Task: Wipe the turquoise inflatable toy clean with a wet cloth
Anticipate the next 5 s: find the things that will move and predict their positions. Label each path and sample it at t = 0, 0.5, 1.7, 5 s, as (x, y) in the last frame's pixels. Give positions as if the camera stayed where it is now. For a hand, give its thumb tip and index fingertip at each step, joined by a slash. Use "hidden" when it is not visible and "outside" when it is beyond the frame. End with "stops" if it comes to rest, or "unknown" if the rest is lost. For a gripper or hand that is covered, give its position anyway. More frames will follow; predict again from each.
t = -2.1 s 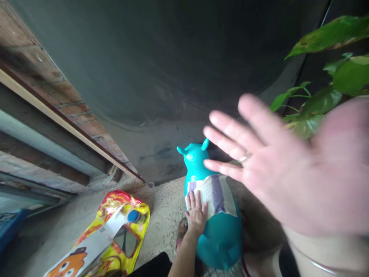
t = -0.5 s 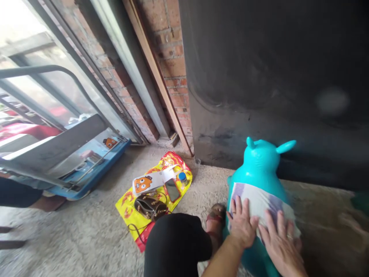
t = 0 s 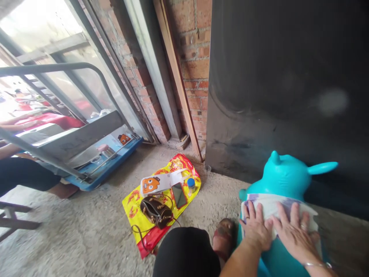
white and purple striped cloth: (276, 214) (278, 228) (273, 222) (267, 218)
left hand: (272, 222)/(259, 205) (271, 239)/(258, 217) unknown
right hand: (272, 221)/(278, 204) (280, 248)/(277, 225) (275, 242)/(278, 225) (266, 231)/(265, 211)

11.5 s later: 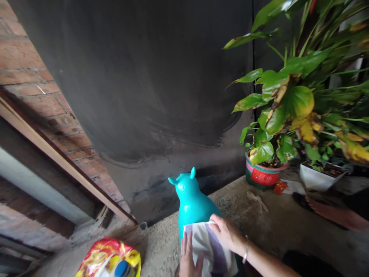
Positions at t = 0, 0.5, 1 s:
left hand: (198, 254)/(191, 234) (202, 251)/(200, 251) (188, 242)/(191, 242)
right hand: (212, 223)/(212, 228) (202, 226)/(206, 231) (207, 212)/(209, 215)

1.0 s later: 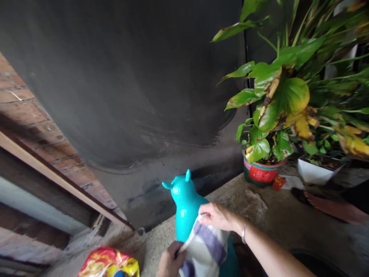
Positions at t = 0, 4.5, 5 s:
white and purple striped cloth: (204, 249) hidden (196, 246)
right hand: (202, 220)/(204, 223) (223, 240)/(218, 235) (218, 246)/(213, 241)

